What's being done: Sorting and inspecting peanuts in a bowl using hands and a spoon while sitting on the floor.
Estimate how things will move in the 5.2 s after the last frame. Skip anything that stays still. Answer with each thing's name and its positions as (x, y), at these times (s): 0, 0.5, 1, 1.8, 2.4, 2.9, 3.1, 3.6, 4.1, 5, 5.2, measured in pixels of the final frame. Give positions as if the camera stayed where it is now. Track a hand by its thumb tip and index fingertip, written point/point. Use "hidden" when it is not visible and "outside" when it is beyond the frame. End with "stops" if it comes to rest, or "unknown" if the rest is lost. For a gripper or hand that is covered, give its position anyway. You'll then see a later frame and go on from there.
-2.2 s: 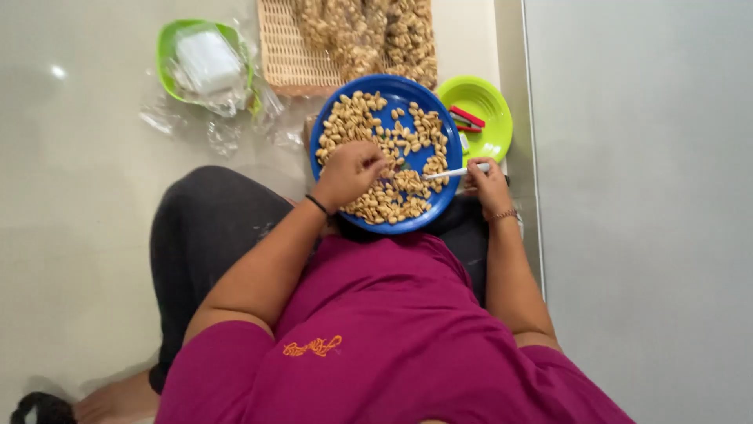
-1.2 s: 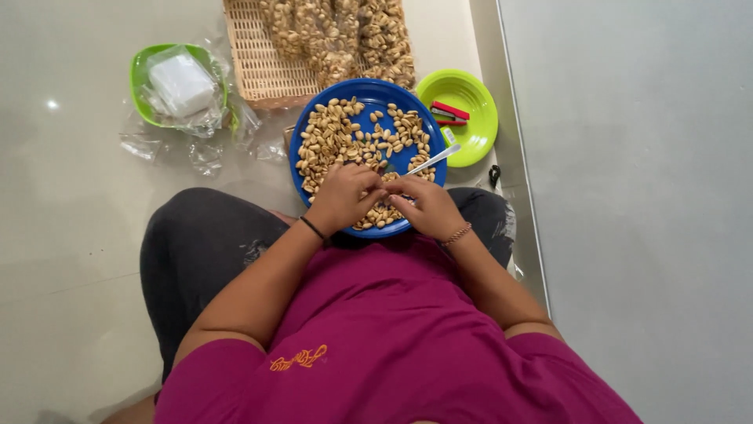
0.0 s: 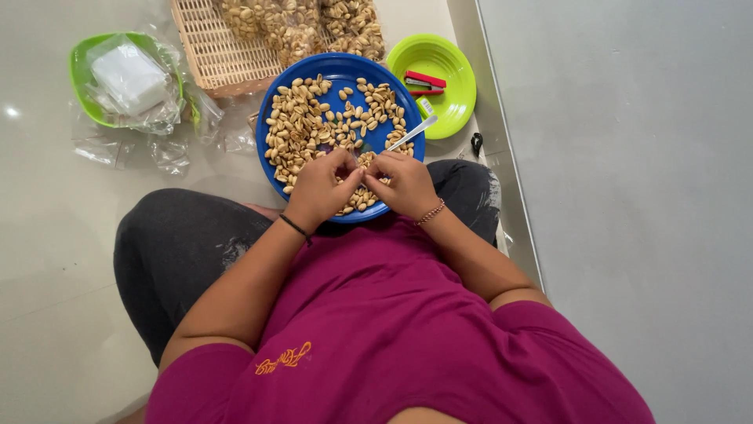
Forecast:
metal spoon: (401, 140) (401, 140) (401, 140) (401, 140) (401, 140) (405, 139) (404, 135) (405, 133) (394, 137) (412, 129) (407, 134)
small clear plastic bag: (360, 172) (359, 173) (363, 171) (361, 172) (358, 171) (357, 167) (358, 165) (356, 161) (340, 151) (344, 153) (342, 159)
left hand: (361, 176)/(353, 174) (353, 178)/(345, 181) (364, 181)/(354, 183) (363, 179)/(358, 166) (370, 178)/(357, 168) (365, 170)/(351, 168) (362, 169)/(351, 167) (360, 165)/(349, 165) (343, 150)/(329, 154) (341, 158)/(334, 156) (338, 163)/(335, 155)
right hand: (366, 176)/(370, 180) (368, 177)/(367, 169) (370, 176)/(367, 176) (359, 180)/(361, 175) (363, 181)/(362, 176) (422, 115)/(428, 95) (431, 111)/(438, 94) (439, 113)/(440, 114) (405, 120)/(394, 131) (437, 113)/(421, 120) (427, 118)/(411, 126)

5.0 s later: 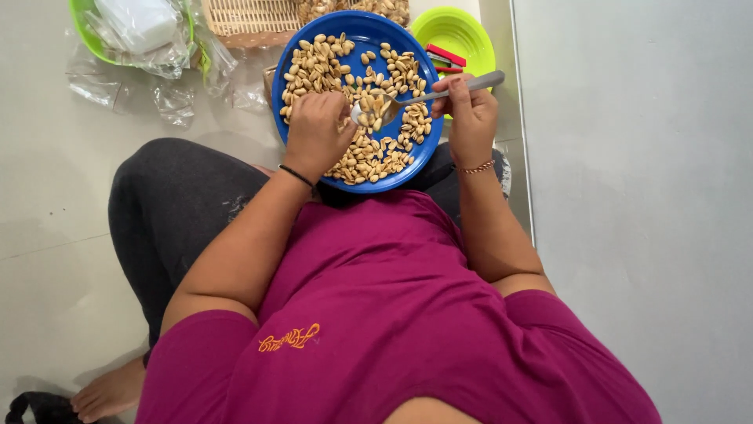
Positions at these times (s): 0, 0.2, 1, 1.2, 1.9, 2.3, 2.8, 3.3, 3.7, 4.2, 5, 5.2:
metal spoon: (428, 97) (423, 101) (404, 109) (383, 112) (364, 153) (369, 152) (377, 144) (371, 144) (369, 141) stops
small clear plastic bag: (354, 115) (351, 122) (357, 126) (356, 126) (356, 136) (356, 133) (356, 127) (363, 130) stops
left hand: (350, 120)/(343, 117) (346, 126)/(344, 116) (348, 136)/(352, 118) (357, 138)/(353, 117) (366, 140)/(355, 129) (373, 146)/(365, 121) (370, 128)/(356, 102) (385, 144)/(368, 118) (381, 145)/(369, 122) stops
right hand: (457, 80)/(439, 87) (446, 85)/(428, 92) (411, 97)/(399, 104) (383, 110)/(376, 114) (346, 149)/(342, 150) (357, 148)/(349, 144) (372, 149)/(361, 141) (367, 157)/(361, 148) stops

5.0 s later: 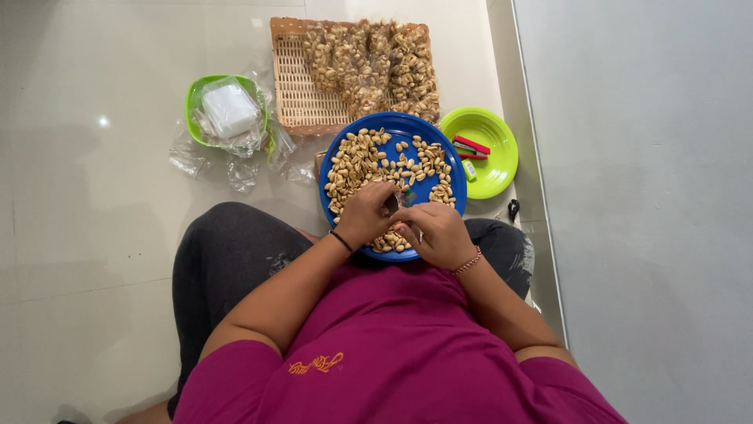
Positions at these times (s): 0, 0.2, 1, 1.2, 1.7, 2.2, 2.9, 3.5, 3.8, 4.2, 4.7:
metal spoon: (399, 210) (397, 209) (402, 211) (410, 208) (464, 223) (431, 209) (493, 178) (461, 163) (413, 180) (402, 169) (468, 140)
small clear plastic bag: (393, 203) (392, 203) (393, 205) (396, 205) (386, 194) (377, 187) (391, 173) (408, 178) (393, 185) (393, 180) (393, 174)
left hand: (407, 217)/(397, 194) (405, 216)/(397, 194) (396, 217)/(398, 198) (399, 215)/(394, 202) (393, 198)/(381, 193) (390, 186)/(375, 184) (403, 172)/(393, 162) (415, 188)/(408, 174) (407, 191)/(399, 180) (409, 191)/(404, 169) (404, 178)/(398, 165)
right hand: (397, 224)/(391, 218) (398, 223)/(391, 219) (401, 222)/(403, 224) (408, 222)/(409, 222) (480, 206)/(468, 222) (428, 204)/(417, 206) (513, 171)/(494, 174) (454, 160)/(442, 169) (411, 185)/(410, 180) (403, 169)/(407, 173) (465, 148)/(453, 156)

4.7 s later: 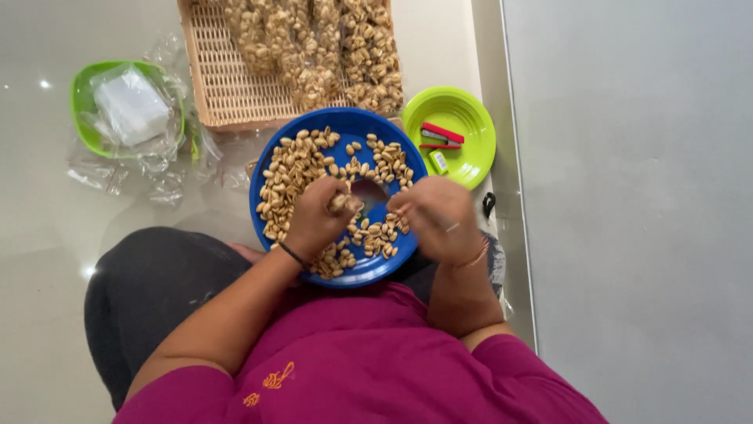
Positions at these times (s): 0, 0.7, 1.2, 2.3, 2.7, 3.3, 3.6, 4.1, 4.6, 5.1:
metal spoon: (402, 206) (408, 203) (457, 257) (432, 246) (429, 243) (418, 265) stops
small clear plastic bag: (342, 204) (338, 222) (351, 223) (350, 219) (351, 228) (365, 232) (372, 244) (383, 242) (377, 244) (377, 245)
left hand: (356, 206)/(347, 194) (355, 223)/(338, 214) (361, 230)/(352, 219) (359, 229)/(358, 215) (355, 239)/(365, 221) (361, 242)/(373, 221) (369, 253)/(381, 236) (383, 255)/(390, 232) (383, 251)/(393, 229) (387, 255)/(394, 239)
right hand: (404, 207)/(393, 211) (406, 154)/(387, 166) (477, 169)/(447, 183) (443, 204)/(436, 200) (463, 198)/(456, 197) (455, 214)/(485, 195) (370, 259)/(367, 250) (384, 257)/(381, 254) (383, 262)/(383, 256) (387, 255)/(390, 255)

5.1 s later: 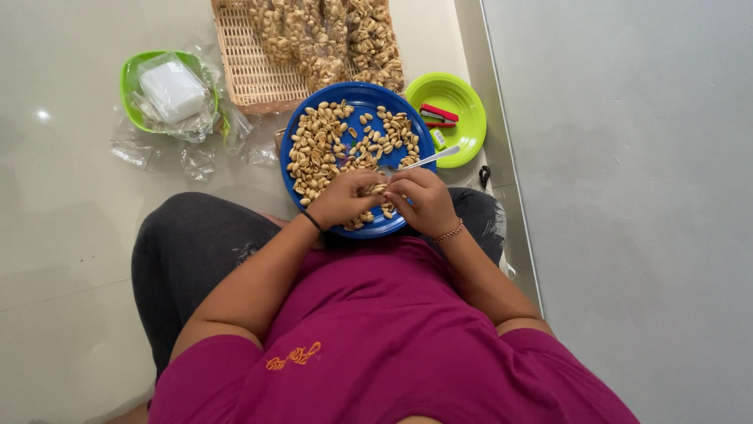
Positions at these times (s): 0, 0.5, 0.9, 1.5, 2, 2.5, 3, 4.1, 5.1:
metal spoon: (420, 163) (420, 163) (405, 127) (403, 119) (403, 119) (403, 121) (401, 128) (401, 138) (413, 140)
small clear plastic bag: (375, 187) (336, 146) (243, 29) (252, 15) (251, 15) (250, 14) (277, 33) stops
left hand: (385, 199)/(391, 183) (345, 144)/(345, 135) (251, 43)/(242, 28) (258, 32)/(244, 24) (257, 39)/(242, 24) (254, 37)/(247, 21) (238, 26)/(234, 18) (151, 77)/(150, 71) (175, 94)/(174, 96)
right hand: (386, 191)/(389, 191) (412, 166)/(415, 147) (449, 120)/(447, 114) (441, 117)/(435, 114) (438, 115)/(433, 113) (438, 114)/(433, 113) (444, 114)/(436, 116) (442, 117)/(434, 120) (451, 116)/(446, 113)

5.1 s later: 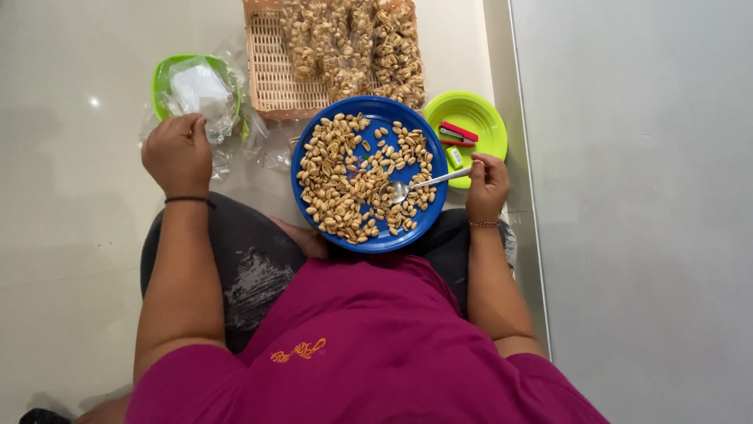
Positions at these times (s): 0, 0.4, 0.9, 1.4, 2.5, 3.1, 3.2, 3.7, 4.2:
small clear plastic bag: (213, 125) (374, 196) (392, 202) (399, 208) (398, 217) (395, 216) (393, 212) (390, 214) (386, 214)
left hand: (204, 119)/(203, 120) (369, 197)/(367, 184) (371, 201)/(375, 199) (402, 225)/(393, 212) (398, 226)/(396, 213) (383, 222)/(382, 223) (384, 220)/(382, 221) (388, 214)/(385, 216) (392, 221)/(391, 223)
right hand: (477, 158)/(472, 154) (398, 198)/(385, 188) (411, 201)/(407, 203) (400, 211)/(408, 217) (404, 220)/(405, 232) (403, 213)/(405, 219) (399, 214)/(399, 224) (398, 214)/(389, 203) (394, 213)/(384, 210)

